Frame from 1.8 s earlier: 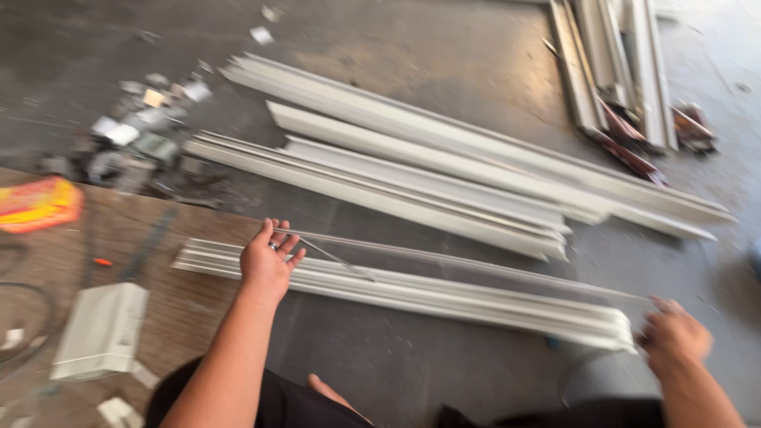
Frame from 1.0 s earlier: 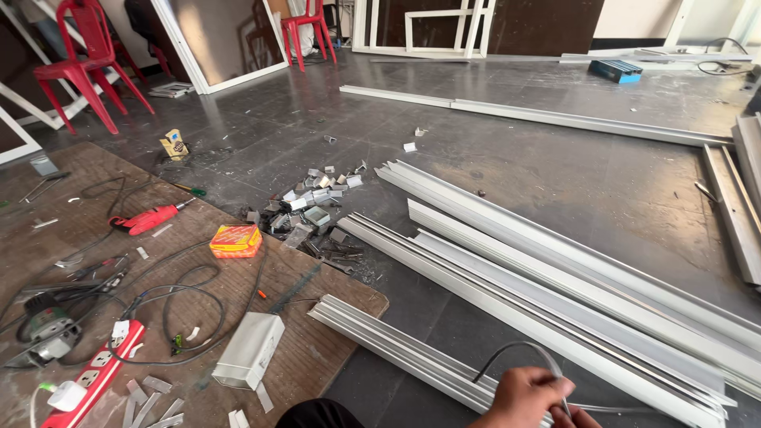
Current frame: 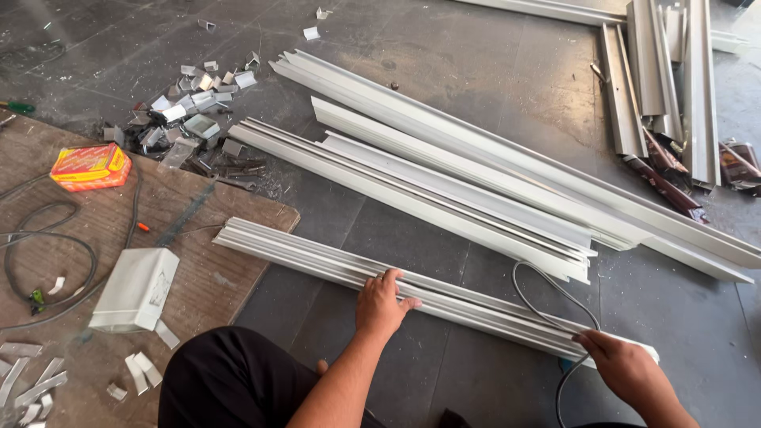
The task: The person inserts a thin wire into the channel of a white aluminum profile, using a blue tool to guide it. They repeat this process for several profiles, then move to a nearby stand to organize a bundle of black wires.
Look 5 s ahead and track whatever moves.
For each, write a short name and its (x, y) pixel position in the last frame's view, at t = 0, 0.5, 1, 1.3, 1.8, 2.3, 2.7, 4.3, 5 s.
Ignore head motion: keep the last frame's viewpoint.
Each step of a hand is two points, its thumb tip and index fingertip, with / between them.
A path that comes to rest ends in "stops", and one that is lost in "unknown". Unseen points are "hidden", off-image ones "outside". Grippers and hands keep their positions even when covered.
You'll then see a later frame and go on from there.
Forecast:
white grooved aluminum profile: (422, 295) (429, 295) (424, 293) (422, 292) (421, 290) (413, 282) (404, 276) (360, 265) (354, 251)
thin dark rubber wire: (559, 289) (569, 292) (590, 294) (599, 301) (665, 344) (671, 334) (643, 311) hidden (636, 317)
short blue blade tool: (566, 366) (566, 366) (566, 366) (566, 366) (566, 366) (566, 366) (566, 366) hidden (562, 329)
left hand: (421, 304)/(400, 276) (421, 303)/(402, 278) (413, 299)/(395, 276) (411, 298)/(394, 276) (408, 304)/(401, 278) (411, 300)/(401, 274) (411, 297)/(400, 272) (388, 286)/(370, 258) (381, 275)/(364, 246)
right hand: (583, 342)/(586, 337) (593, 339)/(596, 336) (637, 348)/(642, 345) (646, 349)/(653, 349) (486, 309)/(484, 291) (464, 299)/(473, 298) (592, 334)/(597, 330) (568, 296)/(568, 272) (561, 343)/(574, 330)

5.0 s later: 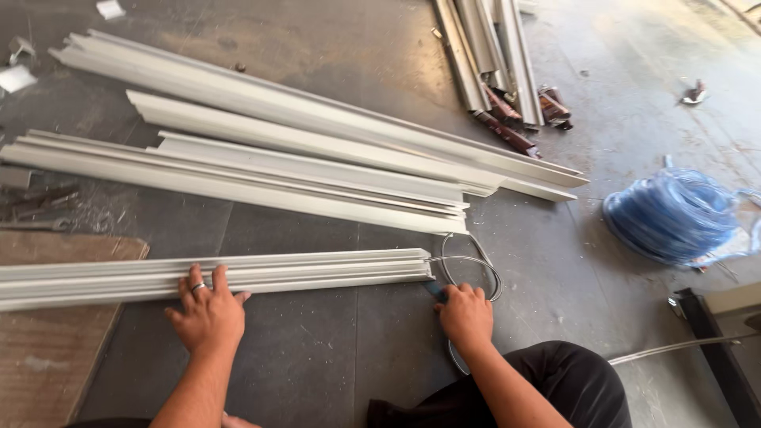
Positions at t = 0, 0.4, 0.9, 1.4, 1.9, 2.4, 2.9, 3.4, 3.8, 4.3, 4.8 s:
white grooved aluminum profile: (202, 277) (194, 275) (185, 285) (205, 279) (224, 275) (230, 270) (231, 273) (237, 278) (242, 278) (239, 280) (368, 261)
thin dark rubber wire: (485, 262) (485, 262) (485, 262) (485, 262) (485, 262) (485, 262) (484, 258) (484, 257) (482, 267) (477, 275) (445, 257)
short blue blade tool: (436, 291) (435, 283) (433, 304) (423, 302) (424, 255) (437, 289) (421, 275) (417, 274) (416, 275) (420, 266) (402, 287)
left hand: (247, 293)/(219, 266) (252, 291)/(234, 260) (267, 310)/(255, 276) (266, 285)/(250, 276) (311, 292)/(301, 270) (415, 257)/(412, 247) (430, 260)/(425, 257) (430, 256)/(425, 254) (431, 253)/(426, 251) (433, 255)/(428, 253) (413, 234)/(410, 234)
right hand: (437, 306)/(445, 290) (427, 312)/(436, 295) (432, 325)/(444, 317) (426, 325)/(433, 331) (416, 274)/(416, 270) (443, 298)/(435, 296) (429, 277)/(428, 273) (426, 277)/(426, 264) (430, 272)/(428, 261) (434, 271)/(432, 260) (421, 289)/(424, 284)

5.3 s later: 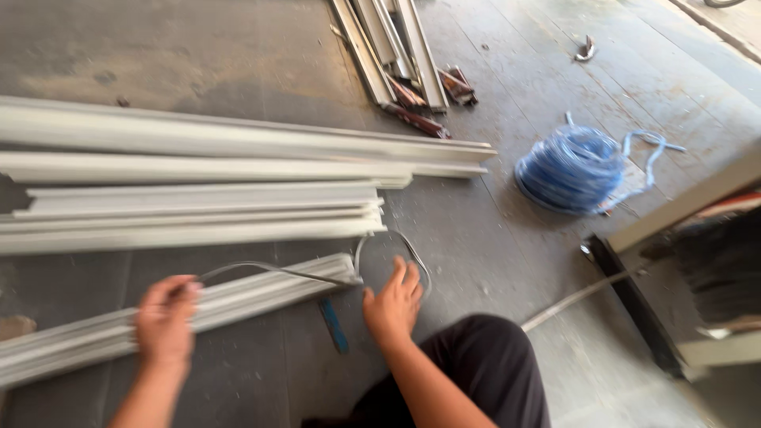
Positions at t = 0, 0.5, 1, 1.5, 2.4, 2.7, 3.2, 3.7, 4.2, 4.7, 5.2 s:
thin dark rubber wire: (309, 276) (362, 260) (568, 313) (576, 314) (598, 321) (618, 334) (594, 326) (603, 329) (613, 317) (624, 338) (630, 295)
spool of black wire: (713, 262) (713, 262) (713, 262) (713, 262) (713, 262) (713, 262) (713, 262) outside outside outside outside
left hand: (194, 293)/(190, 284) (229, 336)/(212, 317) (426, 289)/(421, 268) (547, 304)/(544, 275) (555, 298)/(547, 276) (556, 298)/(546, 278) (553, 298)/(545, 280) (552, 297)/(544, 279) (555, 296)/(547, 278) (545, 294)/(538, 282) (609, 304)/(594, 300)
right hand: (371, 292)/(401, 262) (425, 272)/(448, 258) (664, 292)/(694, 304) (655, 261)/(662, 258) (671, 267)/(663, 261) (667, 267)/(658, 259) (676, 268)/(676, 264) (701, 268)/(734, 250) outside outside/(760, 229) (591, 320)/(586, 309)

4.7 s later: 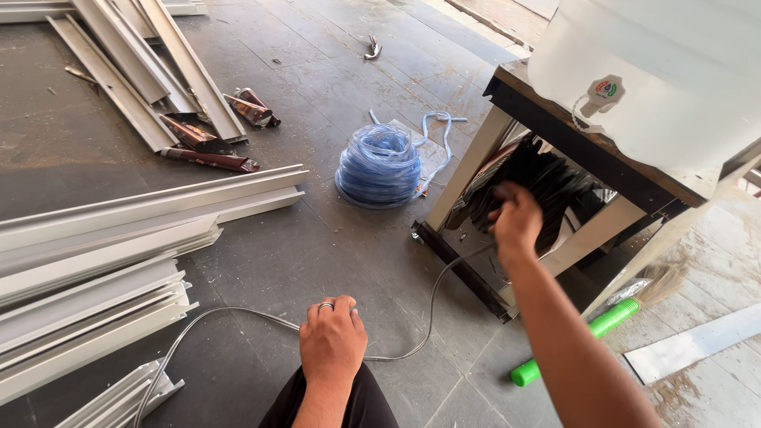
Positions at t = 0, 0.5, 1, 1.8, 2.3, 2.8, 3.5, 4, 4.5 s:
thin dark rubber wire: (429, 327) (424, 283) (419, 281) (406, 290) (418, 295) (420, 295) (420, 296) (423, 295) (416, 293)
spool of black wire: (529, 196) (531, 205) (531, 205) (529, 208) (533, 204) (532, 202) (533, 208) (528, 210) (519, 209)
left hand: (353, 313)/(346, 302) (407, 302)/(400, 298) (402, 305)/(406, 311) (411, 318)/(406, 309) (414, 322)/(408, 311) (414, 323)/(408, 311) (414, 322)/(409, 312) (413, 317)/(413, 313) (391, 316)/(403, 320)
right hand: (507, 207)/(498, 189) (400, 320)/(397, 309) (498, 278)/(525, 286) (535, 247)/(543, 262) (512, 238)/(542, 233) (507, 244)/(555, 230) (530, 268)/(543, 257) (484, 284)/(509, 271) (470, 255)/(476, 253)

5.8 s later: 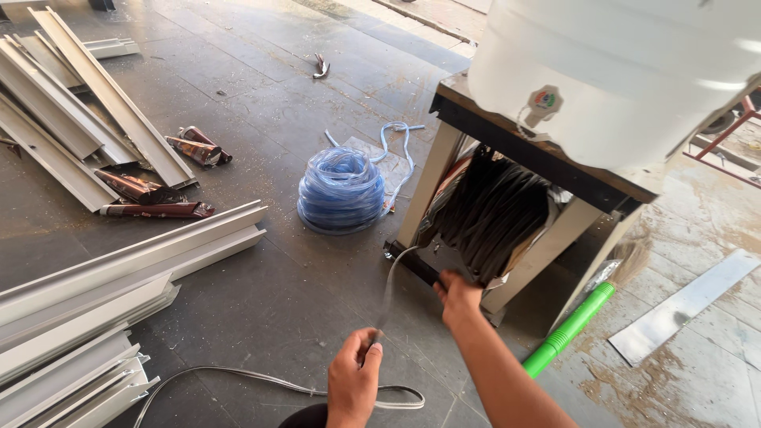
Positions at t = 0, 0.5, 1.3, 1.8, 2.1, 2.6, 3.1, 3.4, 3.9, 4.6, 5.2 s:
thin dark rubber wire: (383, 319) (366, 317) (359, 339) (411, 349) (395, 308) (415, 288) (415, 286) (416, 292) (409, 293) (403, 301) (398, 304)
spool of black wire: (493, 214) (509, 216) (509, 216) (509, 216) (509, 216) (509, 207) (510, 201) (516, 207) (502, 206) (504, 206) (494, 211)
left hand: (377, 346)/(377, 335) (355, 340)/(343, 314) (322, 363)/(335, 344) (401, 321)/(396, 310) (415, 283)/(405, 264) (408, 302)/(409, 281) (406, 310)/(406, 292) (401, 313)/(400, 298) (395, 318)/(395, 305) (385, 323)/(383, 312) (383, 328)/(381, 317)
right hand: (446, 274)/(451, 269) (472, 424)/outside (468, 243)/(461, 243) (435, 332)/(425, 311) (460, 307)/(477, 269) (483, 258)/(537, 253) (481, 247)/(526, 221) (484, 244)/(532, 243) (464, 233)/(517, 218) (468, 233)/(518, 224) (467, 226)/(519, 226)

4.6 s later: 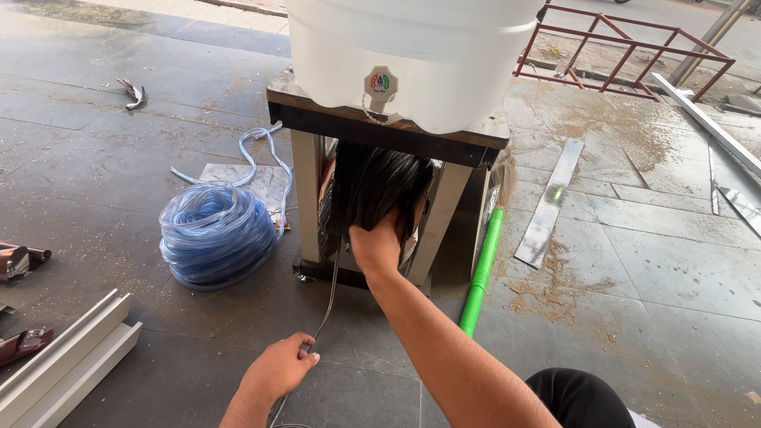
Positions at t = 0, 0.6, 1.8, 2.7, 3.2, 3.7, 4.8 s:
thin dark rubber wire: (323, 323) (319, 328) (318, 330) (315, 327) (314, 329) (314, 327) (313, 352)
left hand: (314, 357)/(307, 345) (315, 362)/(308, 350) (317, 369)/(307, 359) (313, 364)/(303, 355) (311, 364)/(302, 354) (308, 359)/(298, 347) (284, 361)/(289, 347)
right hand: (357, 232)/(398, 203) (352, 224)/(399, 203) (359, 232)/(390, 211) (358, 226)/(403, 200) (361, 230)/(389, 205) (357, 268)/(378, 249) (337, 273)/(328, 279)

